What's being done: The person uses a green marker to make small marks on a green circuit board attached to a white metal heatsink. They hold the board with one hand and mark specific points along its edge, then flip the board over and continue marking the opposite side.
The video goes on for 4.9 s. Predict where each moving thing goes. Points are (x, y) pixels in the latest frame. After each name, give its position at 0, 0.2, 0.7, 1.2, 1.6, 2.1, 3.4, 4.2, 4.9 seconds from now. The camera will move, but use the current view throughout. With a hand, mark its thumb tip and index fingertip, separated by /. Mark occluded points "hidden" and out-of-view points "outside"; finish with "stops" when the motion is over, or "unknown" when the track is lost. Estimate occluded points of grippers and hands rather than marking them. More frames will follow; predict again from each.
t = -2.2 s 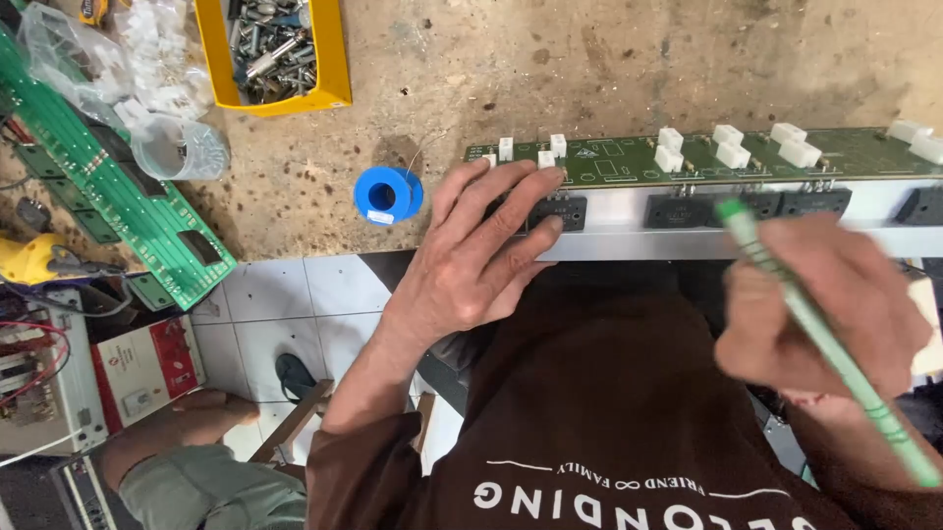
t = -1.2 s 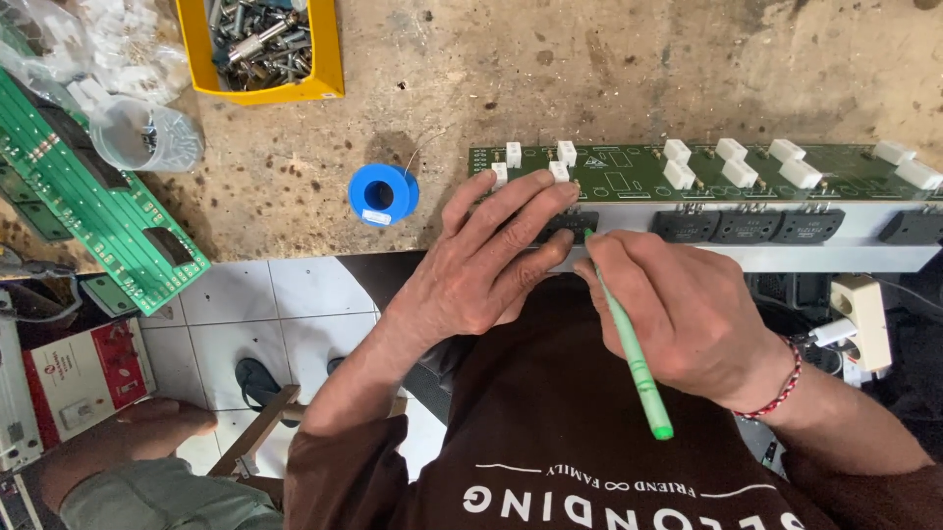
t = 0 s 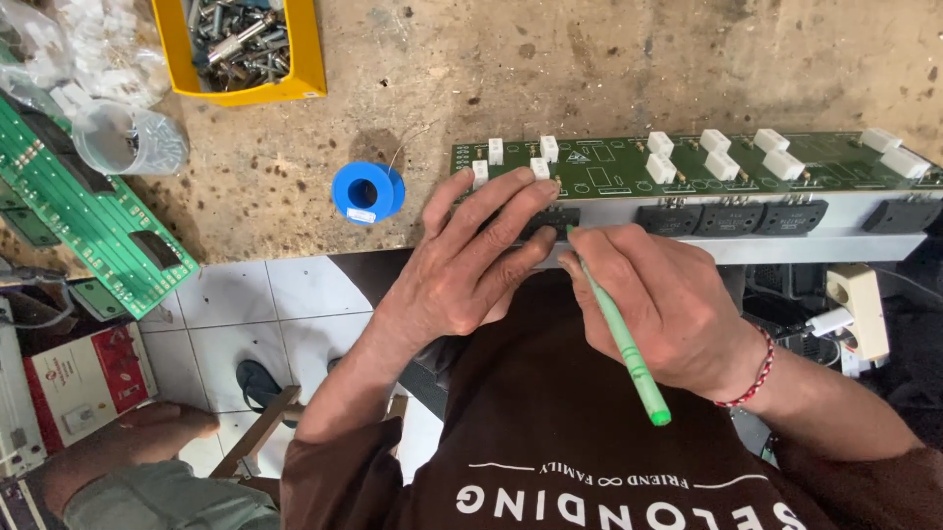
green marker pen: (619, 327) (611, 330) (773, 327) (703, 343) (627, 284) (712, 306) (573, 327) (558, 326) (557, 323)
green circuit board with metal heatsink: (704, 194) (703, 197) (699, 201) (698, 201) (700, 203) (695, 195) (666, 197) (665, 202) (678, 198)
left hand: (545, 243)/(541, 243) (547, 245)/(541, 243) (541, 245)/(547, 242) (541, 247)/(551, 234) (550, 252)/(547, 248) (534, 238)/(539, 234) (519, 254)/(528, 218) (507, 261)/(525, 221) (513, 250)/(520, 248)
right hand: (568, 258)/(580, 239) (565, 257)/(579, 242) (644, 253)/(644, 232) (607, 275)/(615, 257) (579, 228)/(589, 201) (630, 255)/(629, 217) (527, 265)/(528, 251) stops

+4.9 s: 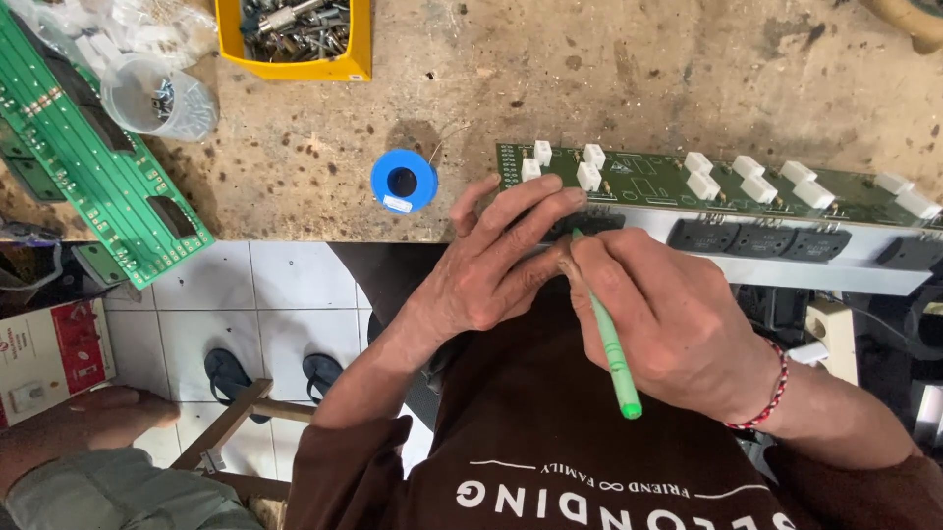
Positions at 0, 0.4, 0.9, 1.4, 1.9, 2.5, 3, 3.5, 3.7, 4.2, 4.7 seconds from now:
green marker pen: (607, 325) (614, 327) (621, 321) (730, 309) (722, 280) (670, 272) (641, 337) (582, 340) stops
green circuit board with metal heatsink: (734, 215) (734, 216) (731, 216) (730, 218) (734, 219) (752, 223) (735, 225) (724, 226) (729, 224) stops
left hand: (561, 250)/(565, 250) (557, 260)/(568, 248) (555, 262)/(573, 243) (575, 248)/(570, 252) (570, 247)/(572, 250) (553, 268)/(533, 245) (539, 256)/(534, 238) stops
right hand: (578, 259)/(581, 248) (581, 262)/(584, 252) (573, 256)/(584, 250) (627, 251)/(629, 242) (668, 200)/(686, 188) (628, 208)/(644, 185) (576, 280)/(583, 259) (542, 271)/(564, 256) stops

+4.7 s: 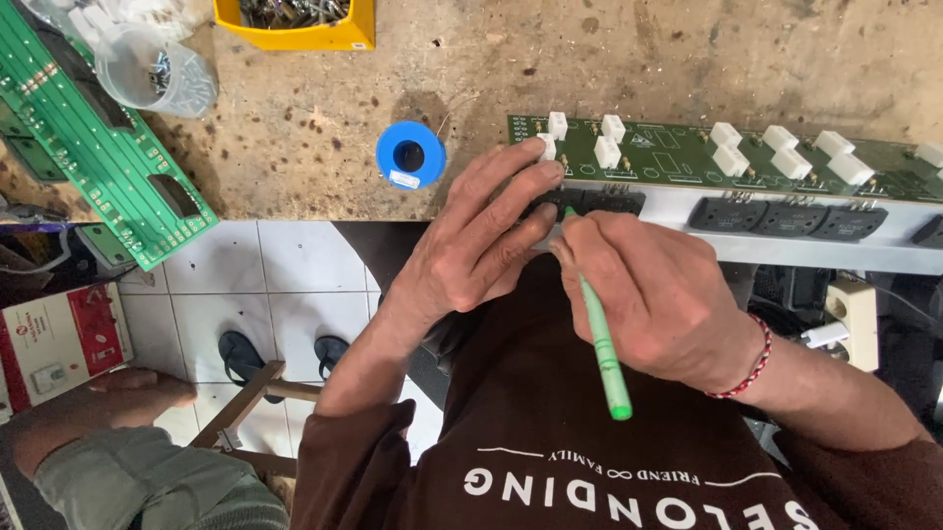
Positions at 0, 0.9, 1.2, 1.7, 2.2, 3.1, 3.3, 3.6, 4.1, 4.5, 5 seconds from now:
green marker pen: (597, 315) (597, 310) (597, 311) (816, 295) (778, 224) (632, 318) (610, 312) (537, 328) (537, 327) (534, 323) (538, 319)
green circuit board with metal heatsink: (765, 191) (772, 191) (773, 192) (773, 194) (779, 195) (741, 217) (723, 219) (717, 221) (737, 220) (757, 212) (776, 202)
left hand: (555, 232)/(548, 209) (551, 232)/(545, 213) (552, 234)/(546, 215) (554, 226)/(544, 218) (553, 232)/(556, 215) (543, 236)/(540, 218) (544, 235)/(537, 214) (525, 244)/(508, 169) (524, 245)/(511, 170) (531, 244)/(508, 176) (541, 247)/(537, 230)
right hand: (556, 245)/(574, 226) (563, 238)/(577, 226) (565, 242)/(577, 227) (697, 259)/(702, 292) (700, 149)/(710, 137) (555, 261)/(558, 239) (535, 251)/(542, 235) (504, 256)/(522, 246) (519, 248)/(521, 250) (536, 241)/(520, 243) (546, 244)/(532, 237)

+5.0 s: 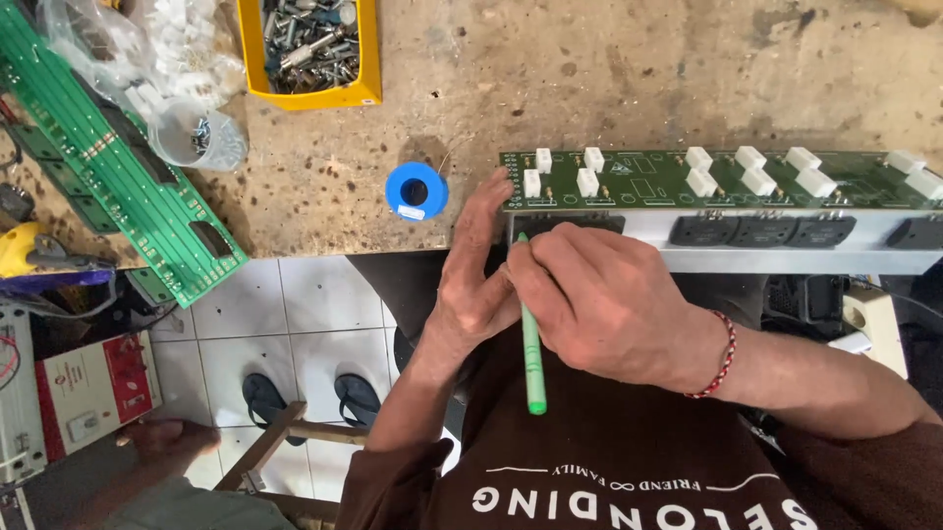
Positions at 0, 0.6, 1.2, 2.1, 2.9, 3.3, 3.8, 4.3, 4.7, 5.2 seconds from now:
green marker pen: (530, 324) (531, 322) (534, 322) (860, 216) (838, 212) (760, 303) (592, 311) (555, 323) (553, 326) (592, 319)
green circuit board with metal heatsink: (735, 208) (740, 208) (742, 212) (727, 211) (730, 215) (712, 232) (656, 241) (647, 245) (659, 243) (677, 236)
left hand: (532, 263)/(528, 248) (534, 268)/(523, 255) (535, 272)/(519, 260) (540, 243)/(547, 239) (532, 247)/(549, 243) (535, 249)/(538, 249) (522, 254)/(529, 243) (515, 263)/(516, 246) (516, 264)/(519, 245) (522, 252)/(531, 244)
right hand: (532, 257)/(520, 251) (539, 256)/(521, 253) (540, 257)/(521, 254) (808, 158)/(823, 122) (799, 165)/(799, 138) (666, 259)/(666, 260) (521, 261)/(533, 257) (504, 271)/(515, 266) (511, 268)/(517, 265) (523, 269)/(518, 263)

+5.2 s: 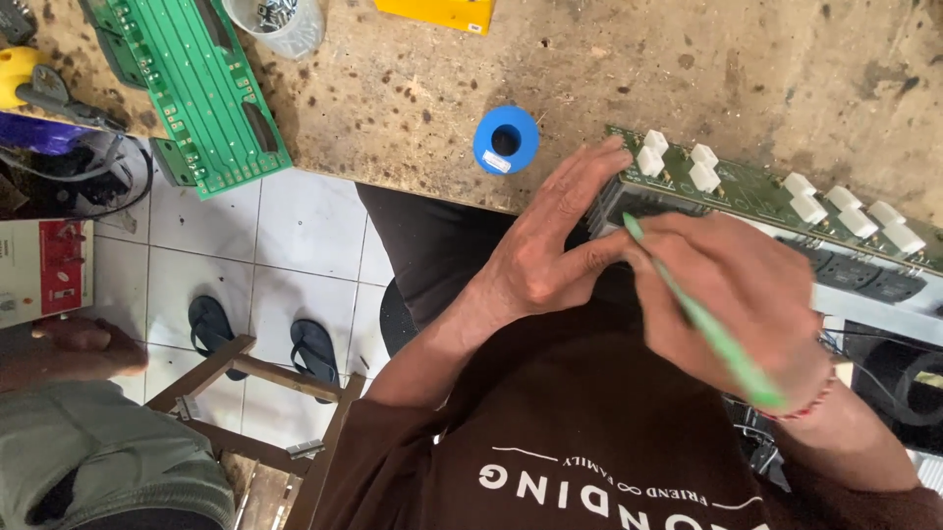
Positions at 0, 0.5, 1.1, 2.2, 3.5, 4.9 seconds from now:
green marker pen: (701, 314) (938, 282) outside outside outside (831, 234)
green circuit board with metal heatsink: (819, 249) (838, 245) (912, 257) (839, 267) (818, 273) (835, 246)
left hand: (619, 230)/(643, 221) (631, 229)/(662, 223) (683, 320)/(662, 283) (784, 292)/(772, 285) (624, 270)/(606, 270) unknown
right hand: (627, 246)/(635, 237) (909, 216)/(921, 201) outside outside outside (800, 275)/(855, 209)

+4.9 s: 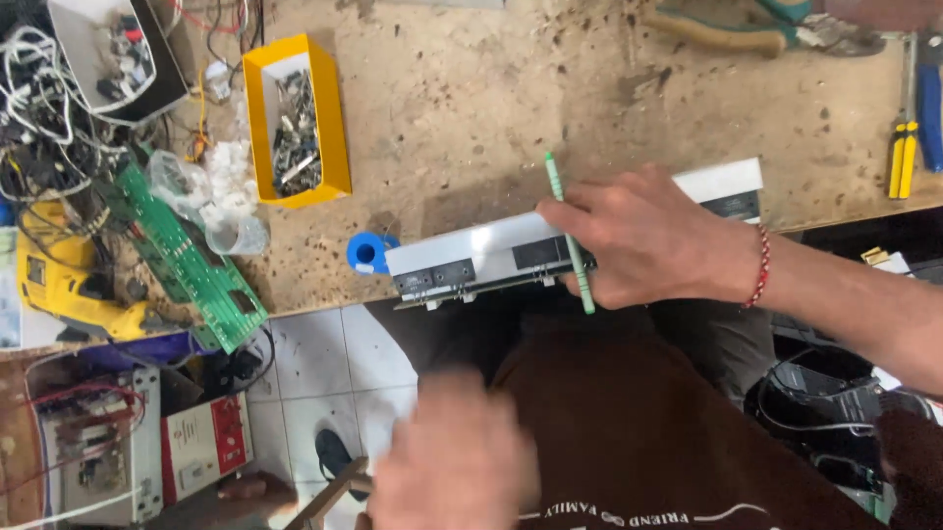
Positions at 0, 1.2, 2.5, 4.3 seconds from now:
green marker pen: (569, 233) (618, 181) (873, 188) hidden
green circuit board with metal heatsink: (578, 240) (573, 226) (586, 202) (586, 235)
right hand: (575, 269)/(564, 211) (589, 251)/(582, 159) (775, 191)/(779, 168) unknown

